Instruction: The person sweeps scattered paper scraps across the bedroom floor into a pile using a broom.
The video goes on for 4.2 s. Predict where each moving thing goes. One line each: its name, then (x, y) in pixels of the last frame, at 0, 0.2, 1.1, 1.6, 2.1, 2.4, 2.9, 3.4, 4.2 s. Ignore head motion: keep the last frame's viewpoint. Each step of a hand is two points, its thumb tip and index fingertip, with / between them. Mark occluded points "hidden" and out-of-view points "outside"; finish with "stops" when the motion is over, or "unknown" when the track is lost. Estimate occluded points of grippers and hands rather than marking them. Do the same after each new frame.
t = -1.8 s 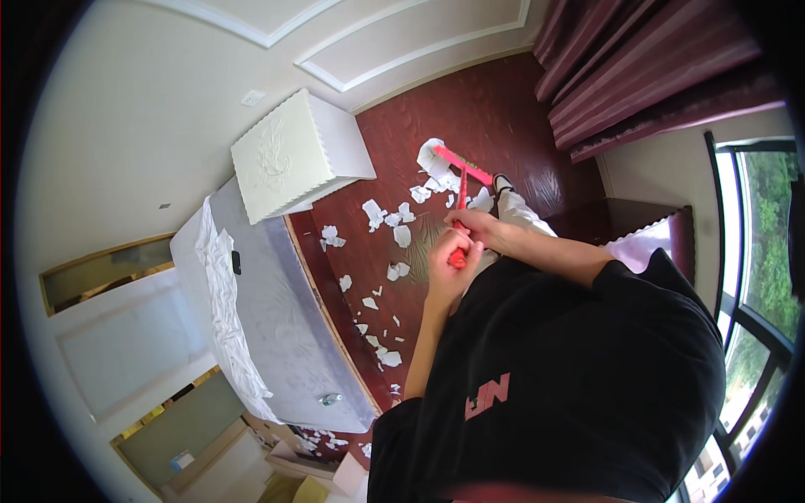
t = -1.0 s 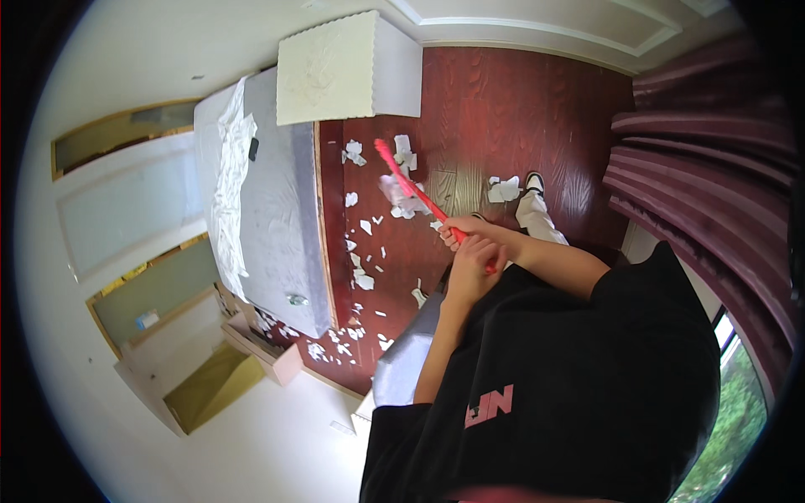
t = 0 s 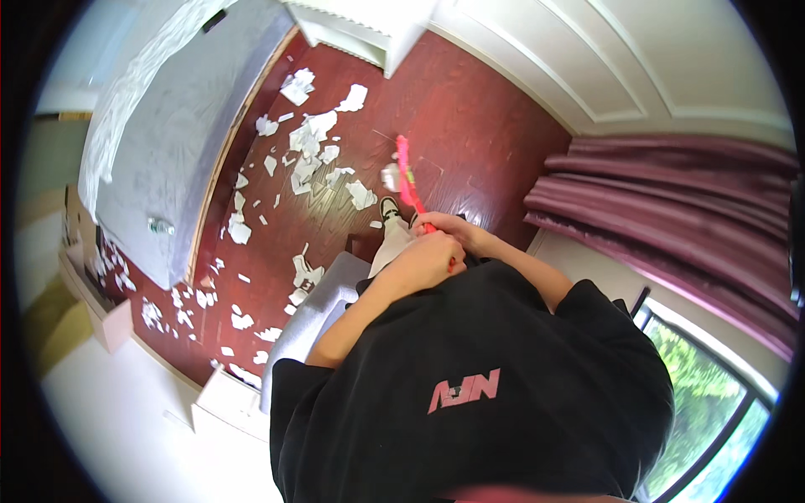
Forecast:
red broom: (414, 197) (367, 191) (339, 106) (262, 95) (270, 37) (249, 36) (214, 101) (220, 102) (310, 120)
left hand: (457, 265)/(446, 266) (450, 261)/(443, 262) (359, 132)/(355, 146) (359, 41)/(349, 52) (292, 28)/(292, 42) (258, 36)/(260, 48) (204, 96)/(218, 98) (192, 7)/(189, 13) unknown
right hand: (414, 222)/(422, 227) (389, 217)/(401, 218) (356, 144)/(352, 141) (301, 110)/(308, 103) (290, 65)/(297, 64) (267, 60)/(259, 62) (247, 133)/(248, 127) (244, 67)/(245, 63) (298, 91)/(291, 83)

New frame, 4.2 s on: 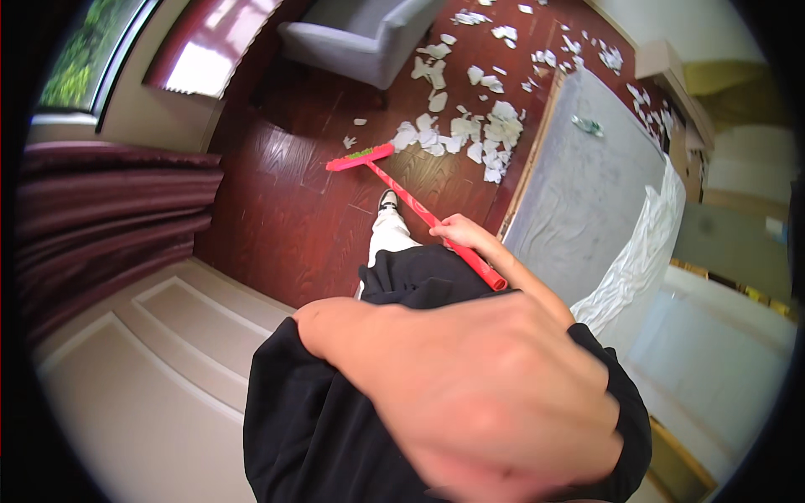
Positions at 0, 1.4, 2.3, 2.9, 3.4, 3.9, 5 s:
red broom: (413, 204) (512, 110) (559, 47) (490, 44) (532, 13) (527, 27) (542, 191)
left hand: (562, 461)/(542, 442) (542, 143)/(526, 146) (564, 82)/(556, 80) (486, 59)/(479, 56) (537, 49)/(531, 46) (529, 73)/(522, 69) (499, 173)/(506, 175)
right hand: (428, 233)/(438, 243) (591, 148)/(583, 140) (573, 100)/(579, 102) (515, 38)/(519, 44) (542, 17)/(552, 21) (555, 34)/(567, 47) (510, 128)/(517, 139)

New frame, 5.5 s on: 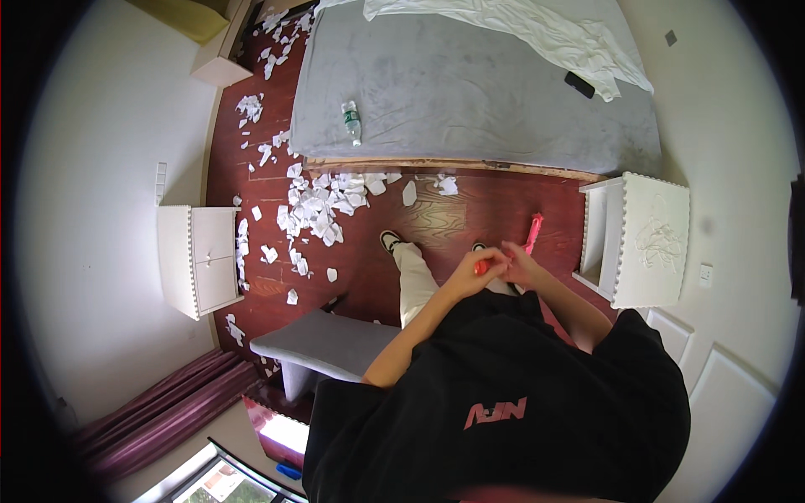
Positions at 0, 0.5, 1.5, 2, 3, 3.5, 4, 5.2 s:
red broom: (528, 246) (369, 230) (280, 226) (251, 222) (244, 260) (295, 280) (300, 272) (237, 253)
left hand: (500, 267)/(501, 263) (333, 263)/(336, 270) (228, 266)/(241, 272) (210, 259)/(223, 268) (85, 303)/(83, 298) unknown
right hand: (500, 247)/(493, 257) (365, 252)/(367, 251) (293, 248)/(296, 250) (269, 249)/(271, 248) (246, 244)/(246, 242) (295, 269)/(293, 264) (299, 261)/(300, 258) (229, 232)/(224, 237)

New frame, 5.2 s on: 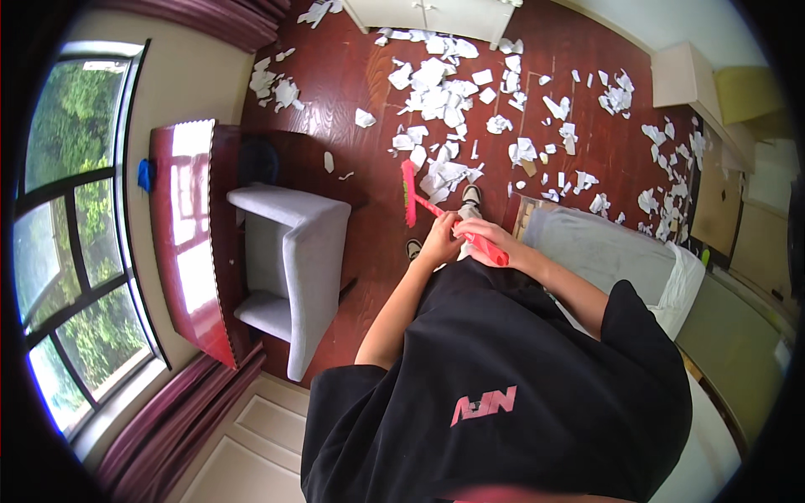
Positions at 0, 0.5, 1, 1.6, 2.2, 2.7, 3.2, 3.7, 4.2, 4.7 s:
red broom: (434, 210) (480, 155) (378, 104) (293, 153) (266, 58) (226, 63) (232, 18) (194, 42) (210, 11) outside
left hand: (466, 237)/(463, 220) (506, 186)/(501, 181) (433, 125)/(423, 126) (351, 145)/(349, 144) (322, 64)/(320, 71) (265, 66)/(258, 65) (267, 25)/(266, 28) (226, 46)/(222, 48) (236, 22)/(239, 24) (253, 1)/outside
right hand: (468, 249)/(461, 237) (494, 211)/(510, 206) (420, 163)/(428, 155) (308, 138)/(311, 136) (233, 95)/(242, 81) (232, 63)/(238, 57) (215, 12)/(221, 6) (190, 38)/(193, 35) (179, 16)/(182, 10) outside

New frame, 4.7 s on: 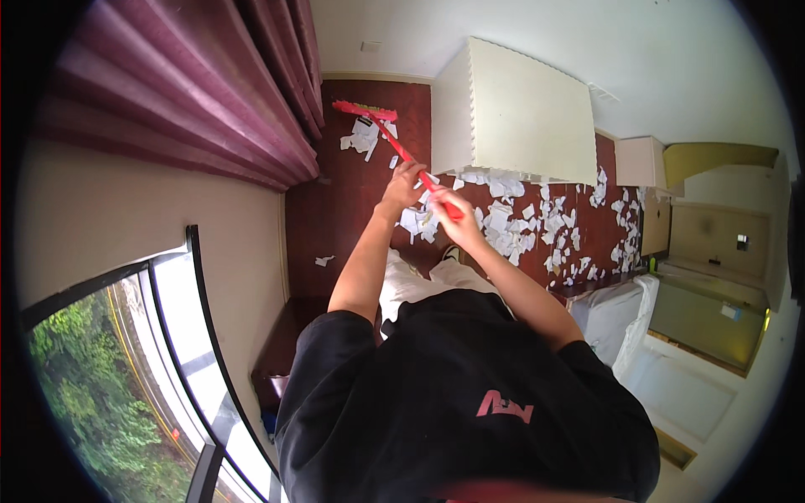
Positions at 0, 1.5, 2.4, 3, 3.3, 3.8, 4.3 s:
red broom: (402, 152) (472, 240) (473, 310) (417, 311) (494, 304) (553, 310) (527, 312)
left hand: (424, 186)/(423, 167) (477, 262)/(476, 247) (482, 308)/(483, 300) (453, 309)/(449, 306) (518, 316)/(517, 312) (549, 330)/(551, 322) (514, 324)/(515, 321)
right hand: (432, 204)/(436, 206) (512, 301)/(522, 295) (532, 353)/(537, 352) (483, 356)/(489, 351) (529, 361)/(536, 359) (566, 366)/(577, 369) (560, 350)/(565, 350)

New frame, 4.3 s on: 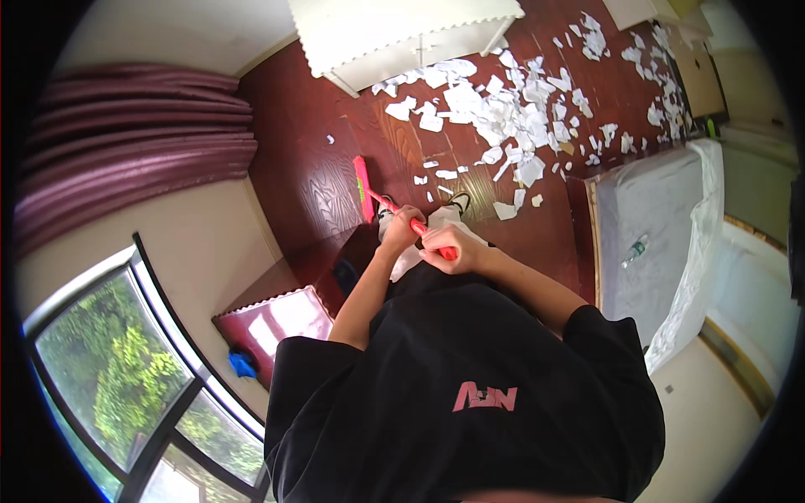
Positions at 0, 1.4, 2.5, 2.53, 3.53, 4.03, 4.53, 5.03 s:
red broom: (391, 207) (338, 160) (437, 80) (447, 78) (540, 86) (636, 105) (577, 165) (555, 182)
left hand: (424, 227)/(423, 222) (354, 170)/(352, 163) (440, 121)/(442, 110) (448, 121)/(450, 110) (520, 117)/(522, 110) (599, 117)/(606, 113) (546, 128)/(553, 130) (568, 141)/(565, 137)
right hand: (423, 257)/(440, 257) (332, 178)/(345, 178) (447, 103)/(454, 116) (459, 104)/(465, 117) (554, 115)/(552, 122) (593, 80)/(596, 88) (559, 89)/(566, 93) (552, 147)/(550, 131)

